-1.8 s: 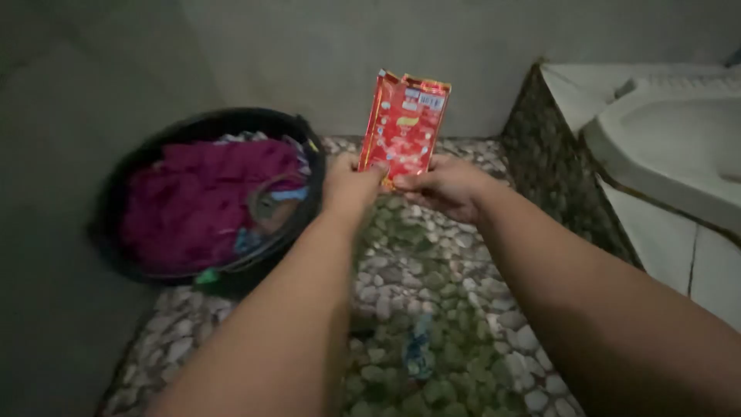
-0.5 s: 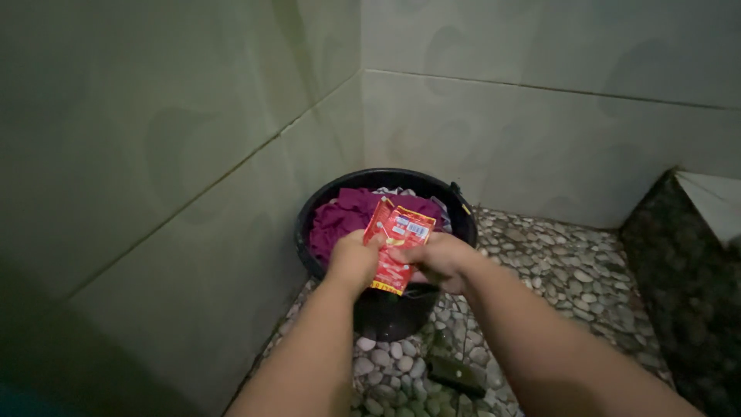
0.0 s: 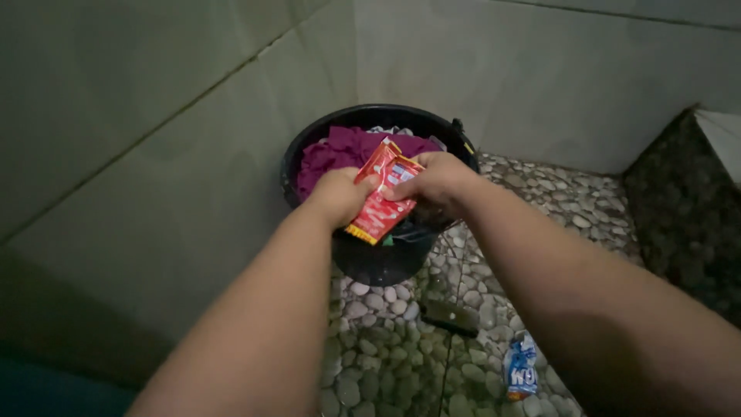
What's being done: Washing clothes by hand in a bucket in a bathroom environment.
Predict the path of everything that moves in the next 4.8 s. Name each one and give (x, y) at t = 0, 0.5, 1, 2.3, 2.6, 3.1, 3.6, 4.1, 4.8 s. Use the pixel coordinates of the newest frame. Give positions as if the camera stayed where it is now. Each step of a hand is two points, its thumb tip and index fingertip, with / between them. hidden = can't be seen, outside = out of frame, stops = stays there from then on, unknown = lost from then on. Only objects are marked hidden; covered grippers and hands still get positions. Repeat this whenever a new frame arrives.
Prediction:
red detergent sachet: (384, 192) (376, 199) (374, 187) (365, 198) (367, 194) (367, 194) (367, 194) (367, 194) (354, 152)
magenta garment: (342, 156) (342, 156) (342, 156) (361, 163) (359, 161) (358, 153) (346, 166) (351, 162) (358, 177)
left hand: (376, 180)/(369, 184) (367, 177)/(367, 151) (372, 176)/(366, 181) (375, 231)/(359, 184) (363, 225)/(361, 201) (355, 187)/(344, 157) (363, 217)/(350, 182) (362, 224)/(350, 181) (370, 168)/(356, 187)
right hand: (386, 194)/(393, 178) (379, 194)/(382, 187) (381, 187)/(382, 180) (370, 227)/(369, 190) (383, 212)/(366, 193) (361, 173)/(387, 141) (370, 214)/(379, 195) (382, 214)/(379, 183) (367, 182)/(369, 177)

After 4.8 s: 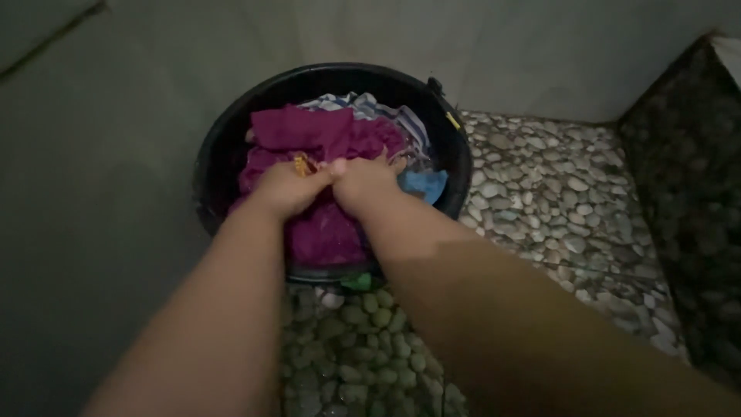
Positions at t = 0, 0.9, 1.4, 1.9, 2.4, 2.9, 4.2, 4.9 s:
red detergent sachet: (308, 168) (315, 177) (333, 159) (330, 137) (338, 164) (338, 176) (337, 115) (432, 154)
magenta garment: (321, 185) (321, 185) (321, 185) (321, 185) (321, 185) (296, 158) (300, 186) (300, 186)
left hand: (337, 161)/(323, 184) (298, 118)/(290, 121) (302, 148)/(288, 136) (321, 149)/(308, 144) (333, 156)/(320, 154) (337, 197)/(336, 165) (317, 102)/(318, 93) (402, 157)/(391, 164)
right hand: (336, 178)/(338, 169) (322, 181)/(326, 167) (360, 141)/(357, 129) (322, 149)/(337, 131) (350, 145)/(366, 151) (348, 199)/(355, 154) (360, 152)/(378, 126) (459, 162)/(458, 159)

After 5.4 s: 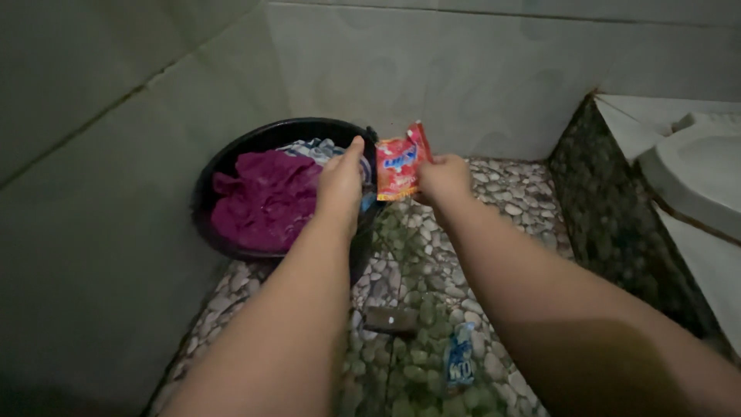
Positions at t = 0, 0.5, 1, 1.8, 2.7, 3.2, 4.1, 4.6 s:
red detergent sachet: (402, 163) (416, 175) (414, 191) (512, 211) (479, 209) stops
magenta garment: (266, 199) (266, 199) (266, 199) (266, 199) (266, 199) (260, 183) (271, 188) (277, 199)
left hand: (357, 141)/(364, 163) (367, 132)/(371, 143) (363, 144)/(370, 156) (479, 163)/(473, 173) (315, 106)/(338, 122) (267, 222)/(260, 199) (280, 224)/(279, 220) (284, 225)/(270, 203)
right hand: (417, 163)/(414, 168) (440, 192)/(436, 196) (480, 236)/(477, 235) (537, 230)/(537, 222) (347, 150)/(355, 148) (291, 239)/(281, 190) (303, 235)/(293, 215) (303, 247)/(322, 170)

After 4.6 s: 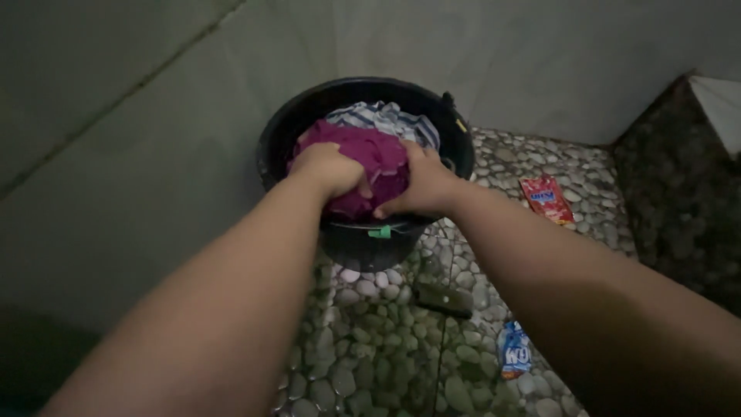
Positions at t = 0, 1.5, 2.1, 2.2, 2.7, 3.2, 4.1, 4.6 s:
magenta garment: (362, 166) (458, 170) (421, 189) (421, 189) (437, 204) (419, 195) (464, 229) (443, 235)
left hand: (364, 194)/(346, 169) (442, 125)/(385, 104) (393, 188)/(374, 152) (370, 186)/(366, 157) (422, 130)/(346, 158) (396, 174)/(368, 147) (433, 151)/(368, 158) (430, 171)/(372, 172)
right hand: (380, 218)/(401, 139) (461, 158)/(473, 132) (438, 158)/(429, 165) (440, 162)/(433, 177) (441, 192)/(442, 172) (474, 126)/(467, 193) (468, 176)/(456, 191) (457, 189)/(492, 168)

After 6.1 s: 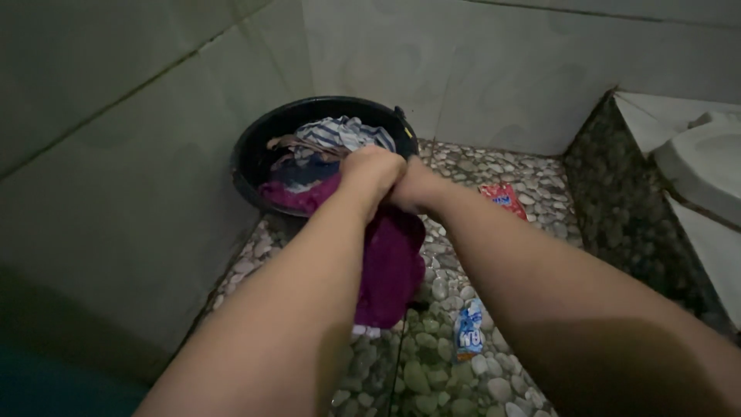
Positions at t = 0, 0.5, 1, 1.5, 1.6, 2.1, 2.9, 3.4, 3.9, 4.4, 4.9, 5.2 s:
magenta garment: (388, 255) (404, 241) (396, 259) (438, 239) (439, 236) (432, 240) (437, 256) (413, 268) (378, 278) stops
blue sachet: (469, 328) (469, 328) (469, 328) (469, 328) (469, 328) (469, 328) (469, 328) (469, 328) (469, 328) (469, 328) (471, 323) (485, 308)
left hand: (395, 167)/(394, 164) (362, 146)/(313, 177) (390, 167)/(372, 172) (420, 172)/(405, 142) (404, 184)/(381, 145) (435, 143)/(415, 117) (453, 228)/(431, 187) (440, 201)/(425, 193) (446, 219)/(454, 234) (449, 232)/(457, 274) (451, 241)/(457, 266) (443, 234)/(447, 261)
right hand: (377, 195)/(386, 180) (399, 194)/(404, 193) (386, 205)/(394, 155) (458, 191)/(453, 189) (461, 188)/(455, 186) (425, 185)/(432, 141) (458, 181)/(483, 178) (444, 163)/(441, 182) (455, 231)/(458, 250) (453, 279)/(457, 294) (460, 303)/(475, 307) (485, 304)/(504, 289)

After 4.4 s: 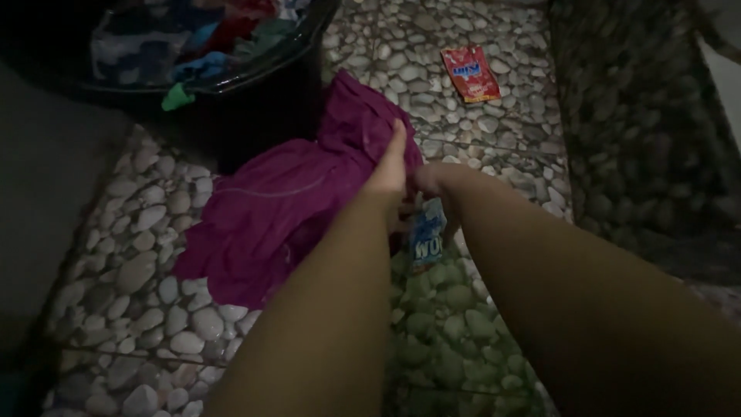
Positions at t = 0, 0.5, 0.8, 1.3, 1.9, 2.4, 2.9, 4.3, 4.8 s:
magenta garment: (299, 197) (299, 197) (299, 197) (296, 202) (266, 190) (278, 179) (278, 176) (296, 207) (309, 216)
blue sachet: (427, 237) (426, 237) (444, 213) (475, 166) stops
dark scrub brush: hidden hidden hidden hidden (361, 206) (348, 222) (364, 209) (351, 212) (397, 162)
left hand: (398, 123)/(410, 178) (402, 137)/(412, 167) (391, 127)/(400, 162) (371, 173)/(335, 164) (309, 174)/(283, 152) (291, 164)/(279, 144) (312, 178)/(276, 173) (277, 245)/(272, 186) (210, 255)/(203, 257)
right hand: (405, 186)/(410, 202) (413, 213)/(431, 215) (443, 209)/(465, 190) (379, 165)/(414, 169) (359, 142)/(345, 146) (352, 215)/(362, 193) (368, 217)/(388, 168) (371, 208)/(355, 178) (401, 197)/(432, 170)

